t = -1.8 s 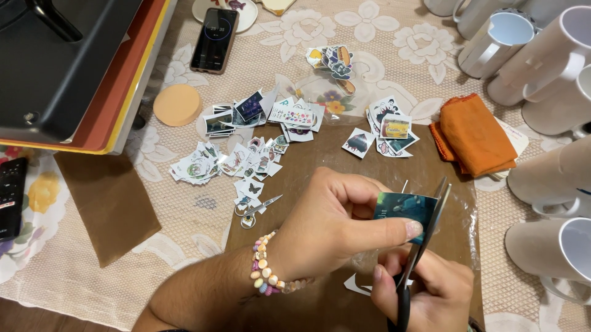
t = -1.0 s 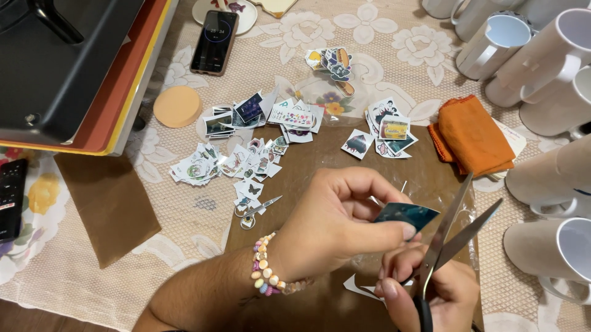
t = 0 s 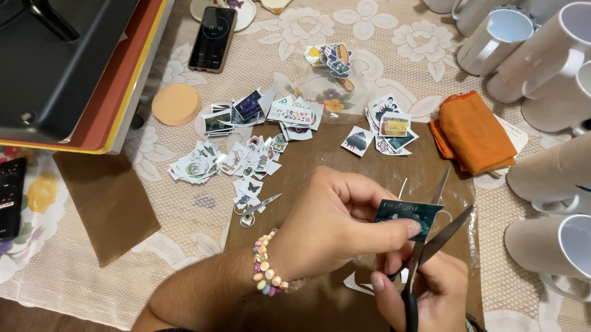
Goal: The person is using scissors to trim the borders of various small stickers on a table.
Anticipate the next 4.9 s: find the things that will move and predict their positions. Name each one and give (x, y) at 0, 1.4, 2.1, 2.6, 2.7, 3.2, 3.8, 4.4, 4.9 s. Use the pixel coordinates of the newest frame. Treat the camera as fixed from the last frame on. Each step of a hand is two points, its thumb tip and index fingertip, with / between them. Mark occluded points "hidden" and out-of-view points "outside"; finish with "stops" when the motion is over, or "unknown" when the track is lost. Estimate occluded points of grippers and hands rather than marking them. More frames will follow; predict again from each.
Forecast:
black-handled scissors: (414, 263) (412, 260) (394, 251) stops
dark teal sticker: (408, 217) (406, 219) (347, 135) (358, 158) (354, 153) (371, 133) (366, 132) (352, 102) (347, 89)
left hand: (418, 232)/(407, 240) (415, 233)/(405, 239) (336, 141)/(348, 124) (348, 160)/(345, 168) (344, 156)/(340, 166) (348, 131)/(337, 133) (335, 109)/(334, 117) (346, 83)/(347, 85) (349, 81)/(347, 75)
right hand: (372, 271)/(391, 280) (371, 268)/(393, 286) (400, 286)/(401, 250) (366, 183)/(361, 179) (362, 176)/(360, 175) (374, 144)/(376, 142) (375, 138)/(377, 137) (358, 110)/(362, 108) (367, 88)/(366, 85)

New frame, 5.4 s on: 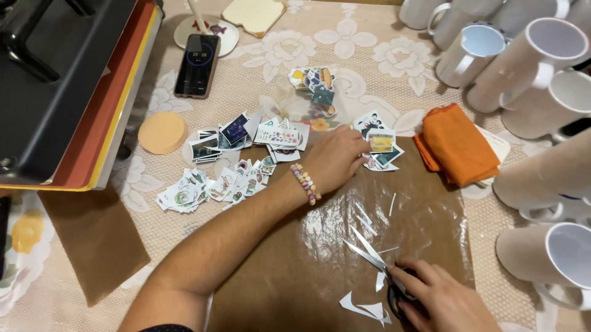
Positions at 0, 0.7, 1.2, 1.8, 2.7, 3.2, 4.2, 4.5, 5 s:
black-handled scissors: (383, 268) (407, 281) (427, 302) (401, 309) (391, 325) (419, 330) outside (433, 307) (467, 275)
yellow can-print sticker: (380, 142) (381, 138) (372, 213) (377, 285) (372, 277) (364, 264) (371, 265) (369, 249) (389, 262)
left hand: (369, 161)/(364, 159) (378, 139)/(378, 141) (376, 220)/(369, 224) (386, 295)/(385, 305) (378, 288)/(386, 283) (370, 277)/(388, 257) (373, 277)/(381, 268) (378, 258)/(381, 251) (399, 273)/(393, 263)
right hand: (401, 303)/(389, 267) (394, 318)/(402, 272) outside/(409, 327) outside/(379, 330) outside outside outside (401, 331)/(406, 315) (408, 277)/(439, 281)

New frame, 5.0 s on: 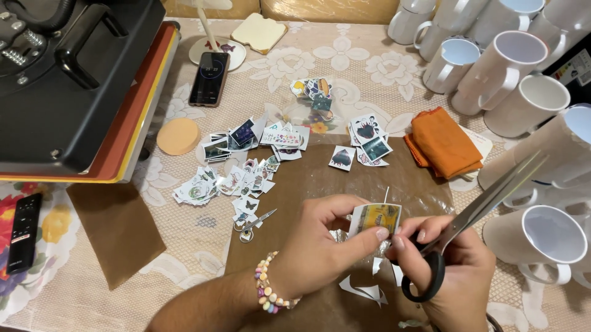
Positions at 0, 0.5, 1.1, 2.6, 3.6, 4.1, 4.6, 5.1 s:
black-handled scissors: (445, 237) (387, 265) (388, 252) (390, 241) (391, 242) (393, 249) (404, 249) (404, 251)
yellow can-print sticker: (377, 221) (372, 200) (370, 198) (368, 198) (368, 199) (376, 205) (383, 222) (378, 220)
left hand: (385, 231)/(381, 225) (389, 212)/(377, 223) (383, 210)/(366, 223) (383, 210)/(352, 226) (382, 211)/(366, 223) (385, 211)/(376, 216) (389, 226)/(377, 229) (388, 228)/(376, 227)
right hand: (396, 243)/(422, 244) (345, 282)/(367, 271) (351, 269)/(374, 277) (357, 263)/(376, 282) (357, 262)/(372, 276) (359, 266)/(374, 266) (368, 263)/(388, 270) (369, 266)/(388, 275)

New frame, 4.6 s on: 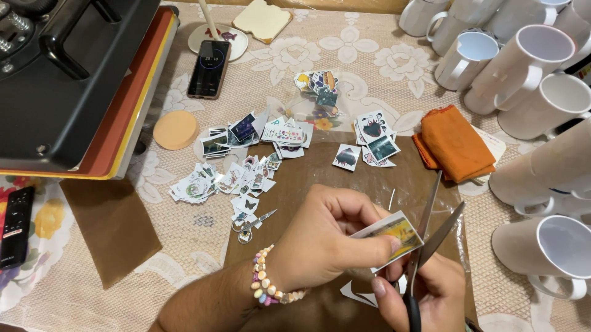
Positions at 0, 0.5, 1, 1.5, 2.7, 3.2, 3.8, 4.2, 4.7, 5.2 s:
black-handled scissors: (413, 264) (413, 267) (410, 268) (405, 272) (403, 266) (424, 269) (411, 265) (413, 265) (416, 257) (438, 252)
yellow can-print sticker: (392, 238) (387, 237) (385, 233) (381, 233) (381, 233) (380, 231) (389, 237) (388, 237) (389, 232) (393, 282)
left hand: (399, 243)/(386, 246) (399, 247)/(385, 245) (395, 240)/(381, 239) (393, 238)/(379, 238) (392, 239)/(378, 238) (391, 237)/(381, 228) (399, 231)/(374, 240) (399, 234)/(377, 240) (391, 235)/(413, 218) (400, 283)/(392, 277)
right hand: (373, 277)/(394, 285) (374, 282)/(394, 292) (374, 283)/(392, 298) (369, 287)/(391, 300) (368, 284)/(391, 301) (383, 295)/(395, 294) (368, 288)/(391, 289) (372, 286)/(393, 285) (374, 278)/(398, 282) (403, 286)/(417, 280)

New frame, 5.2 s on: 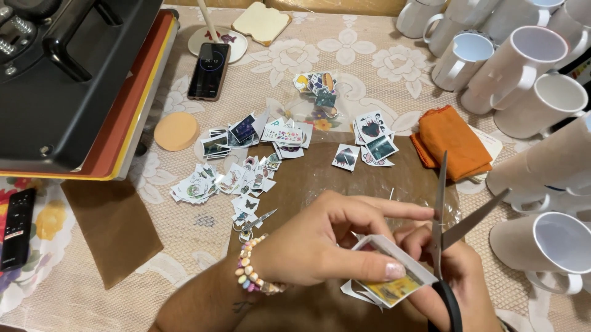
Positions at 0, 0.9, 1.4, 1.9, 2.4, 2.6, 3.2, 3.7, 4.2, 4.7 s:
black-handled scissors: (436, 244) (485, 260) (415, 268) (405, 261) (408, 260) (408, 260) (408, 267) (407, 273) stops
yellow can-print sticker: (392, 272) (376, 235) (378, 223) (379, 226) (381, 228) (381, 228) (379, 232) (381, 235) (380, 239) (378, 240)
left hand: (398, 273)/(391, 267) (399, 247)/(378, 251) (397, 233)/(377, 252) (396, 236)/(377, 258) (401, 238)/(382, 263) (400, 238)/(379, 263) (400, 242)/(380, 271) (401, 249)/(384, 269) (395, 255)/(389, 255) (393, 254)/(387, 257)
right hand: (401, 278)/(415, 272) (413, 278)/(447, 282) (367, 287)/(384, 280) (363, 277)/(380, 281) (368, 277)/(386, 283) (366, 277)/(386, 280) (367, 282)/(385, 285) (370, 287)/(386, 295) (372, 294)/(389, 308) (369, 297)/(392, 314)

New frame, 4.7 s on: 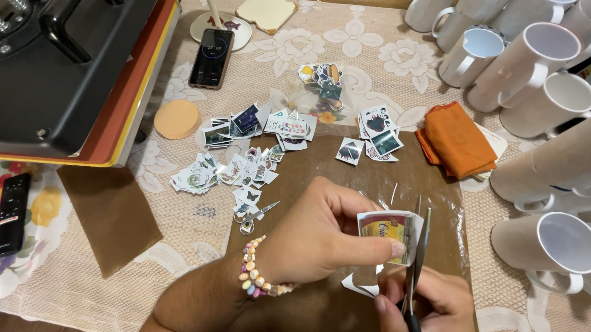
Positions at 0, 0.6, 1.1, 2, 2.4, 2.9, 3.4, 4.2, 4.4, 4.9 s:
yellow can-print sticker: (388, 235) (389, 233) (398, 231) (395, 229) (394, 230) (392, 228) (392, 230) (397, 240) (397, 240) (402, 247)
left hand: (403, 249)/(396, 252) (404, 247)/(401, 248) (402, 226)/(404, 219) (401, 221)/(406, 218) (402, 222)/(401, 223) (399, 221)/(403, 216) (400, 223)/(403, 217) (410, 237)/(414, 233) (406, 235)/(411, 231) (412, 245)/(412, 240)
right hand: (373, 292)/(396, 310) (377, 287)/(395, 304) (380, 286)/(397, 296) (374, 284)/(389, 288) (372, 281)/(393, 293) (370, 282)/(389, 290) (371, 280)/(393, 295) (379, 279)/(393, 288) (378, 278)/(393, 288) (383, 277)/(395, 280)

